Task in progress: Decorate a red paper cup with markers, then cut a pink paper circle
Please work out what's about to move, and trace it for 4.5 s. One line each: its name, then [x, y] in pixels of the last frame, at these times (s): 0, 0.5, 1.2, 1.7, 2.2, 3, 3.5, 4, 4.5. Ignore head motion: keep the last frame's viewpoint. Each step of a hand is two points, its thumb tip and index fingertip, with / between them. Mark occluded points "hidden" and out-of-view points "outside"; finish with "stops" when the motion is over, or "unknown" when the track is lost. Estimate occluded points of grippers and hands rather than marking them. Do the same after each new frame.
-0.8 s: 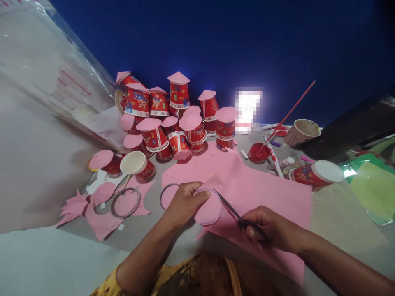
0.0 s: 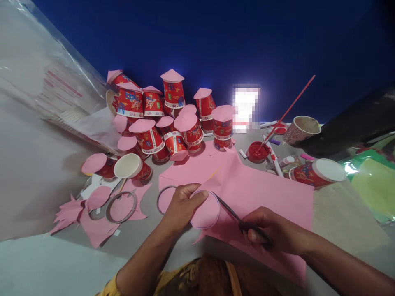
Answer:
pink paper circle: [205, 210] [203, 211] [202, 215] [205, 214] [205, 210] [206, 211] [205, 212] [205, 215] [204, 218]
left hand: [210, 191]/[198, 203] [210, 194]/[198, 205] [212, 198]/[194, 208] [208, 200]/[200, 209] [210, 197]/[208, 206] [211, 199]/[206, 210] [211, 200]/[203, 212] [213, 206]/[204, 216] [213, 209]/[202, 217]
right hand: [244, 234]/[254, 246] [243, 238]/[254, 249] [240, 247]/[257, 252] [242, 239]/[254, 248] [245, 237]/[255, 246] [241, 241]/[254, 247] [248, 240]/[254, 247] [249, 239]/[253, 247] [243, 243]/[256, 251]

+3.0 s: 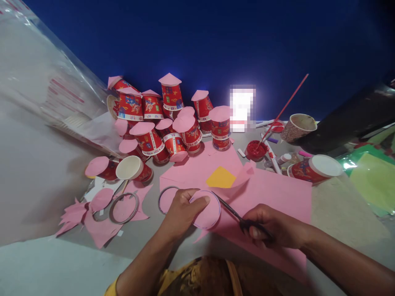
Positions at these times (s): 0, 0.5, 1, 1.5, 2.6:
black-handled scissors: [242, 220] [242, 222] [243, 223] [243, 224] [243, 229]
pink paper circle: [206, 210] [205, 210] [205, 213] [204, 216] [203, 224]
left hand: [210, 197]/[206, 208] [210, 199]/[203, 210] [212, 204]/[204, 214] [212, 207]/[202, 216] [215, 219]/[197, 218]
right hand: [240, 237]/[253, 244] [247, 236]/[253, 243] [249, 236]/[253, 243] [242, 239]/[256, 247] [247, 244]/[260, 251]

